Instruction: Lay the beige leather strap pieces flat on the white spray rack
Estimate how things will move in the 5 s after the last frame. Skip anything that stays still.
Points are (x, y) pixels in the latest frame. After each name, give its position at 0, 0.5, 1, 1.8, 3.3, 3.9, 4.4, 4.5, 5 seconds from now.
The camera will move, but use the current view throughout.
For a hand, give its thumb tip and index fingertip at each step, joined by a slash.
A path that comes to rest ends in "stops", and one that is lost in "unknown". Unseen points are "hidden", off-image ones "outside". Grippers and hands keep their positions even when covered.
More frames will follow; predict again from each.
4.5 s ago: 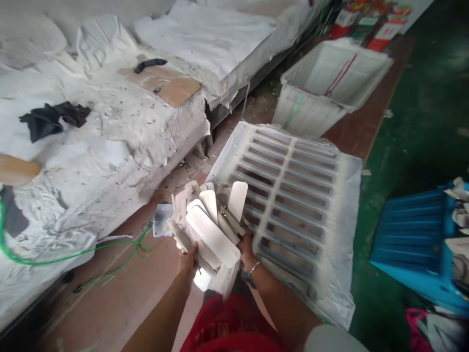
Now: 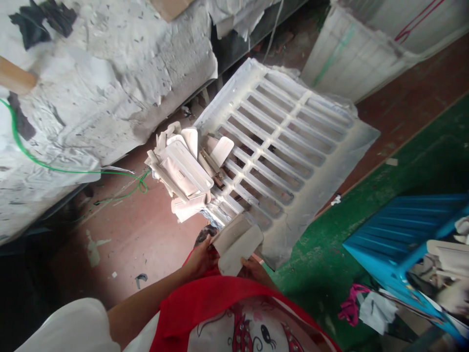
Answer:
beige leather strap piece: (238, 245) (225, 250) (239, 241) (239, 224) hidden hidden hidden hidden hidden
beige leather strap piece: (188, 207) (188, 207) (188, 207) (188, 207) (192, 208) (229, 233) (241, 221) (244, 221) (247, 216)
left hand: (213, 235)/(219, 238) (205, 233)/(207, 221) (224, 212)/(226, 208) (217, 210)/(215, 213) (176, 203)/(176, 204) (203, 225)/(207, 220) (224, 203)/(228, 191) (231, 201)/(234, 189) (235, 195)/(240, 184)
right hand: (242, 256)/(240, 253) (227, 260)/(225, 258) (233, 244)/(233, 244) (254, 239)/(256, 246) (204, 201)/(204, 202) (270, 237)/(260, 231) (264, 230)/(263, 225) (266, 231)/(265, 229) (270, 226)/(268, 225)

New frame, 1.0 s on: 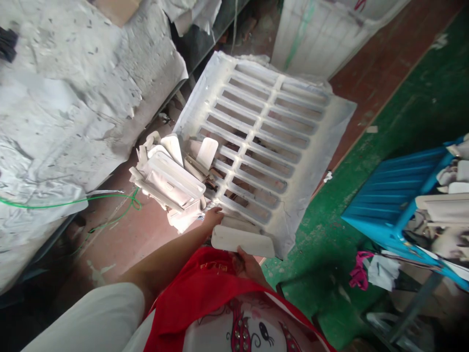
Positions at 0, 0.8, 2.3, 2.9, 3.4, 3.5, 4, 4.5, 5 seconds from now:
beige leather strap piece: (243, 240) (239, 223) hidden hidden hidden hidden hidden (238, 225) (238, 225)
beige leather strap piece: (185, 217) (185, 217) (187, 216) (228, 233) (243, 218) (246, 217) (247, 210) (246, 210) (245, 206)
left hand: (222, 215)/(223, 210) (215, 213)/(213, 216) (172, 214)/(172, 216) (201, 235)/(204, 229) (219, 207)/(221, 193) (225, 203)/(226, 190) (229, 196)/(232, 183) (223, 197)/(221, 197) (222, 194)/(220, 192)
right hand: (237, 245)/(236, 244) (256, 234)/(259, 241) (199, 208)/(199, 209) (271, 232)/(260, 227) (264, 224)/(262, 219) (266, 225)/(265, 223) (269, 219)/(268, 218) (270, 217)/(269, 215) (268, 214)/(271, 217)

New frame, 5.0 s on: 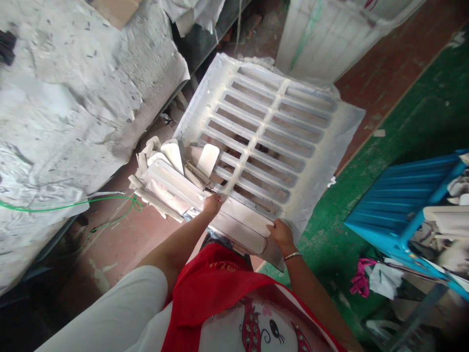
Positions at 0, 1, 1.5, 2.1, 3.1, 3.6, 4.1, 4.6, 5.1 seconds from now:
beige leather strap piece: (178, 183) (182, 185) (203, 209) (254, 222) (255, 202) stops
left hand: (222, 203)/(220, 201) (159, 172)/(149, 164) (196, 178)/(199, 174) (232, 201)/(232, 201) (236, 185)/(235, 184) (238, 184)/(236, 183) (233, 187)/(231, 181) (237, 191)/(236, 189) (229, 195)/(228, 194)
right hand: (269, 226)/(272, 228) (199, 200)/(203, 200) (200, 212)/(208, 209) (262, 219)/(261, 221) (274, 212)/(275, 218) (274, 214)/(275, 223) stops

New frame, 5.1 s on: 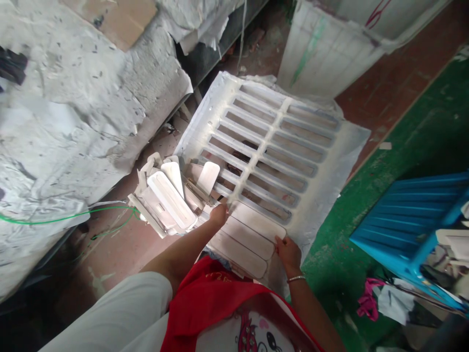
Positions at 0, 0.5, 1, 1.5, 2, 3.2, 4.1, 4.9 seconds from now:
beige leather strap piece: (171, 199) (171, 199) (174, 204) (218, 207) (269, 199) (265, 207) stops
beige leather strap piece: hidden hidden hidden (174, 191) (174, 191) (174, 191) (174, 191) (185, 187)
left hand: (228, 214)/(227, 212) (214, 209)/(212, 206) (161, 183)/(157, 182) (197, 195)/(195, 184) (234, 198)/(232, 190) (242, 194)/(239, 193) (241, 196)/(233, 188) (188, 194)/(183, 199)
right hand: (277, 236)/(277, 246) (275, 231)/(280, 233) (209, 233)/(211, 218) (225, 219)/(227, 220) (277, 204)/(276, 204) (280, 208)/(283, 213) (279, 209)/(280, 210) (184, 212)/(199, 186)

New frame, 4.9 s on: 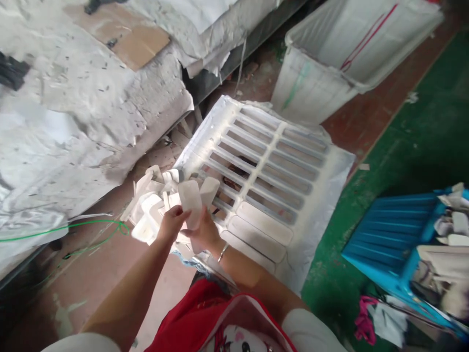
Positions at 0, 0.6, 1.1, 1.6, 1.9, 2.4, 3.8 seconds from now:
beige leather strap piece: (189, 203) (281, 183) (270, 197) (267, 203) stops
left hand: (190, 210)/(185, 215) (238, 209)/(237, 210) (249, 195)/(245, 191) (250, 196)/(246, 198) stops
right hand: (185, 229)/(202, 202) (285, 197)/(304, 178) (275, 210)/(281, 191) (270, 208)/(274, 195) (279, 205)/(275, 198) (282, 208)/(278, 200) (280, 209)/(279, 203)

